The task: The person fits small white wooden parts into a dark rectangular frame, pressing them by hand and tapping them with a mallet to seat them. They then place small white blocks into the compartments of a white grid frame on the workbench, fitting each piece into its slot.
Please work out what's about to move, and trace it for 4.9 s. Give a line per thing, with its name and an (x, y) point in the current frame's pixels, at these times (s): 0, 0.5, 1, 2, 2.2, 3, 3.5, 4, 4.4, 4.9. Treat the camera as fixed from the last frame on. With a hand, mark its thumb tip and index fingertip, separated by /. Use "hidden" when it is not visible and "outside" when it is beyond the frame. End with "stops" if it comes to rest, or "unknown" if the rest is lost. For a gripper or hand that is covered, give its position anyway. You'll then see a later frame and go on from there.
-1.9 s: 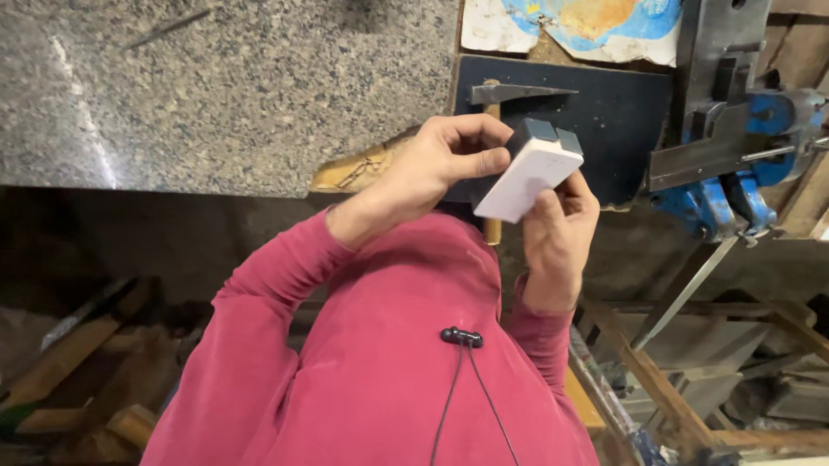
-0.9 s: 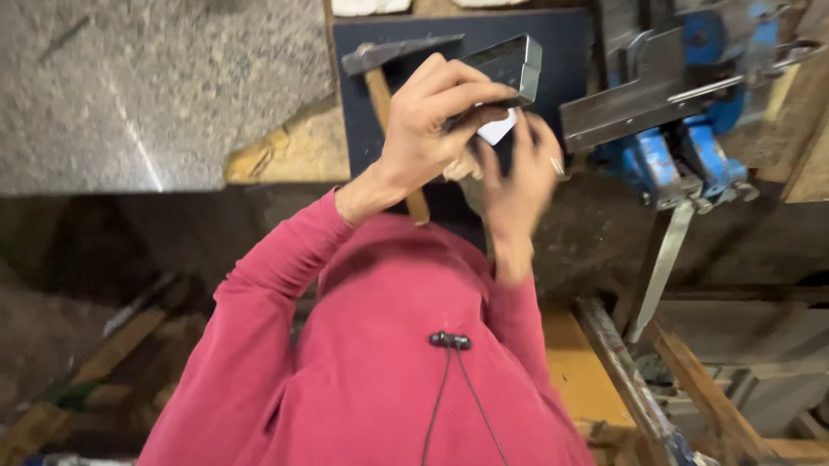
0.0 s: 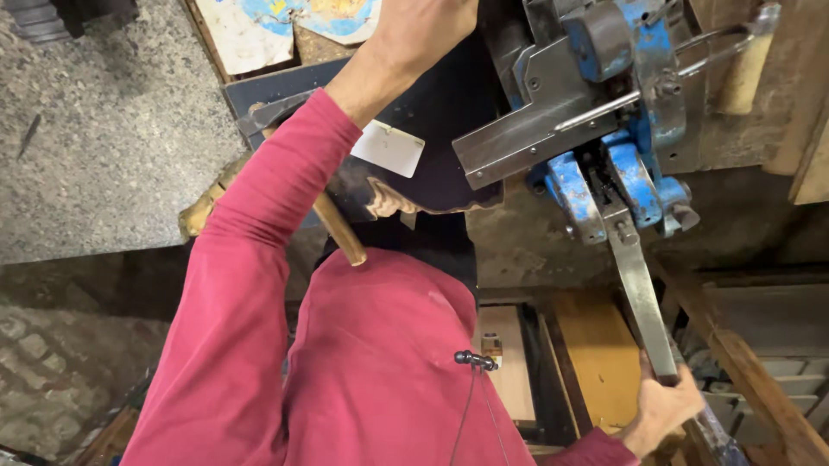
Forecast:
dark rectangular metal frame: hidden hidden hidden (101, 151) (62, 198) (46, 232) (53, 250) (59, 288) (104, 296) (87, 327)
small white wooden block: (387, 148) (387, 148) (387, 148) (407, 162) (277, 144) (221, 166) (227, 186) (241, 227) (271, 242) (266, 273)
steel lever of blue bending machine: (642, 298) (645, 302) (642, 292) (530, 323) (483, 336) stops
right hand: (643, 349)/(661, 362) (637, 337)/(653, 338) (629, 337)/(646, 340) (272, 259)/(316, 176) (119, 273)/(108, 205) (111, 280)/(50, 231) (140, 269)/(87, 261) (159, 289)/(100, 284) (178, 302)/(138, 278) (133, 316)/(57, 334)

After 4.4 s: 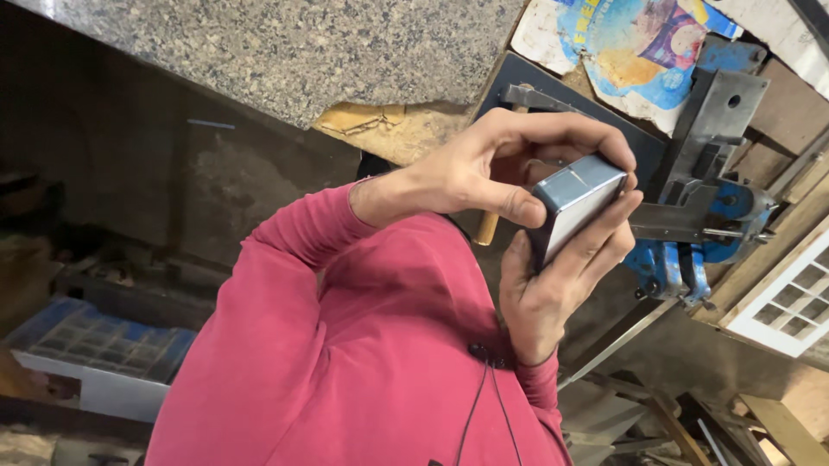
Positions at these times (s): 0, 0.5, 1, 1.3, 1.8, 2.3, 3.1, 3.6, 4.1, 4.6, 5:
dark rectangular metal frame: (573, 199) (575, 220) (582, 233) (586, 233) (595, 235) (625, 272) (546, 183) (667, 287) (667, 279) (640, 246) (614, 233)
small white wooden block: (583, 216) (576, 237) (583, 255) (590, 256) (598, 259) (630, 296) (511, 181) (618, 272) (619, 265) (602, 232) (581, 220)
left hand: (535, 225)/(606, 159) (526, 204)/(608, 165) (530, 227)/(621, 194) (538, 228)/(625, 193) (548, 233)/(628, 198) (560, 293)/(648, 239) (556, 158)/(576, 123) (701, 260)/(693, 239) (692, 256)/(685, 236) (655, 219)/(664, 198) (625, 201)/(639, 180)
right hand: (517, 223)/(634, 207) (522, 220)/(637, 224) (524, 245)/(643, 256) (525, 245)/(645, 257) (536, 246)/(655, 265) (560, 271)/(654, 278) (729, 348)/(745, 355) outside outside outside outside

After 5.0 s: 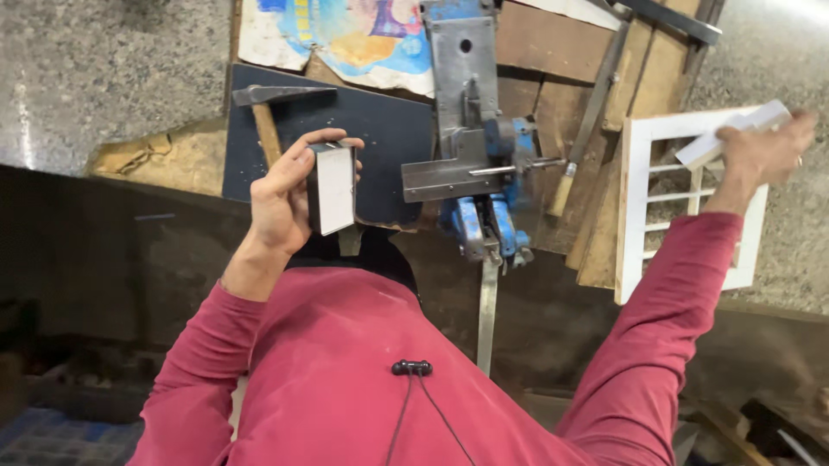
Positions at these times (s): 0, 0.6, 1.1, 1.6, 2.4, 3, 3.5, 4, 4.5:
dark rectangular metal frame: (330, 188) (158, 124) (120, 138) (180, 146) outside outside outside outside outside
small white wooden block: (335, 190) (164, 125) (127, 139) (187, 145) outside outside outside outside outside
bunch of white wooden blocks: (728, 137) (318, 40) (268, 15) stops
white grid frame: (690, 201) (690, 201) (690, 201) (709, 192) (251, 129) outside outside outside outside
left hand: (305, 149)/(338, 131) (119, 89)/(154, 67) (78, 102)/(116, 83) (137, 107)/(169, 86) outside outside outside outside outside
right hand: (729, 120)/(809, 103) (326, 52)/(351, 3) (586, 95)/(607, 91) (644, 209)/(688, 201) (243, 239)/(193, 188) outside outside outside outside

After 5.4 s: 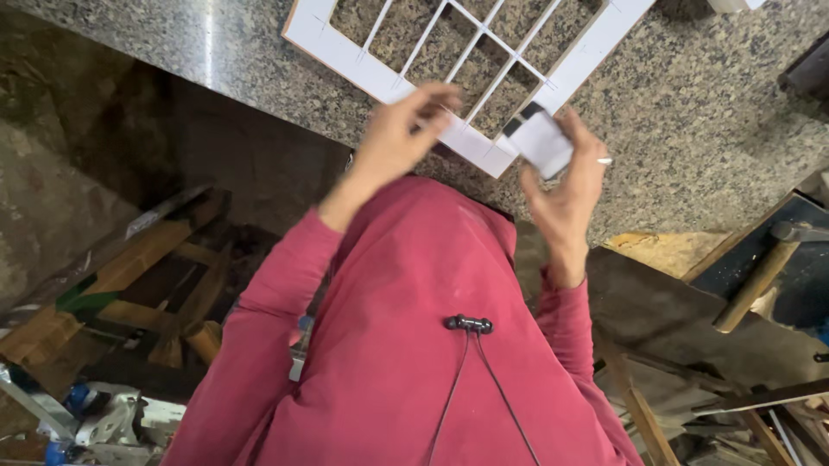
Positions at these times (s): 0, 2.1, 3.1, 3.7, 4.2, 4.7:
dark rectangular metal frame: (535, 138) (565, 151) (526, 101) (463, 78) (420, 30) (434, 62)
small white wooden block: (541, 142) (570, 154) (529, 104) (464, 85) (418, 39) (427, 73)
white grid frame: (473, 28) (430, 36) (430, 16) (453, 19) stops
left hand: (446, 116)/(454, 85) outside outside (409, 80)/(415, 55) (383, 30)/(387, 7) (388, 67)/(405, 52)
right hand: (533, 165)/(577, 114) (596, 148)/(597, 118) (555, 92)/(560, 58) (483, 61)/(491, 18) (421, 65)/outside (448, 97)/(443, 65)

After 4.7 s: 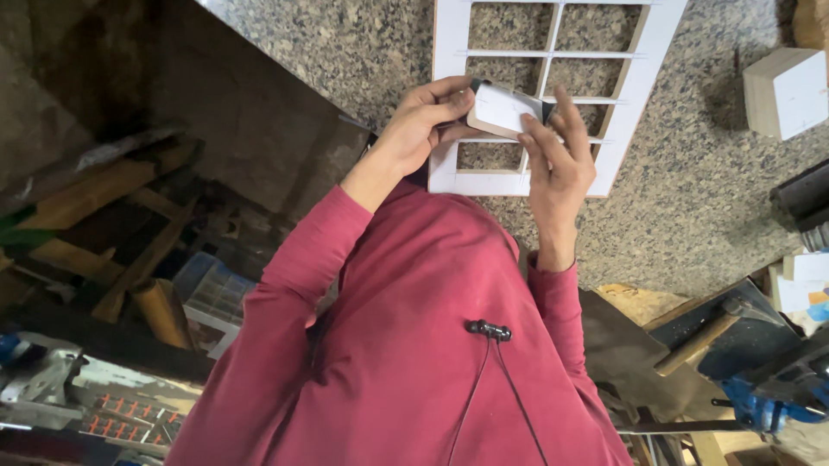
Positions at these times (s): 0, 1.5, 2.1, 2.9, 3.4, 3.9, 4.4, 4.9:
dark rectangular metal frame: (510, 104) (502, 80) (510, 81) (517, 80) (516, 81) (522, 80) (514, 81) (506, 77)
small white wooden block: (504, 113) hidden hidden hidden hidden (591, 162) stops
brown wooden mallet: (812, 26) (812, 26) (812, 26) (812, 26) (812, 26) outside (801, 52) (553, 101)
left hand: (466, 94)/(479, 81) (452, 101)/(446, 78) (469, 104)/(459, 72) (492, 94)/(506, 53) (494, 96)/(501, 57) (492, 97)/(497, 62) (499, 85)/(480, 21) (504, 88)/(480, 17)
right hand: (516, 139)/(524, 113) (514, 104)/(520, 48) (536, 109)/(544, 51) (546, 102)/(547, 54) (552, 104)/(541, 57) (772, 23)/outside (757, 43)/(763, 13) (524, 136)/(536, 92)

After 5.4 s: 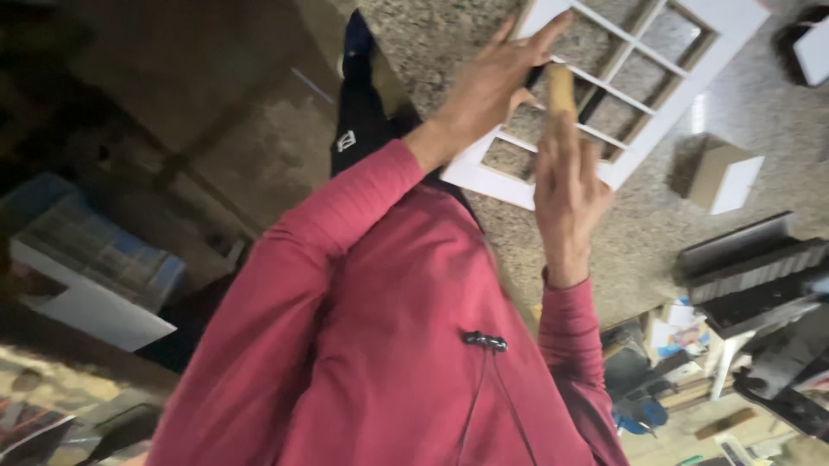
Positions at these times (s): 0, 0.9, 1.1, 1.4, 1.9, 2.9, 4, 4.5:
small white wooden block: (583, 191) (583, 191) (583, 191) (583, 191) (671, 190) (586, 100) (563, 97) (565, 99)
brown wooden mallet: (561, 104) (538, 109) (619, 169) (644, 199) (657, 189) stops
left hand: (534, 96)/(565, 17) (510, 107)/(528, 26) (511, 107)/(530, 35) (511, 113)/(533, 51) (515, 110)/(541, 57) (509, 113)/(520, 45) (509, 113)/(522, 54) (507, 115)/(520, 61)
right hand: (545, 134)/(568, 101) (528, 130)/(576, 92) (604, 163)/(656, 150) (628, 188)/(677, 183) (644, 150)/(719, 157) (598, 100)/(572, 83) (573, 110)/(562, 75) (556, 106)/(559, 68)

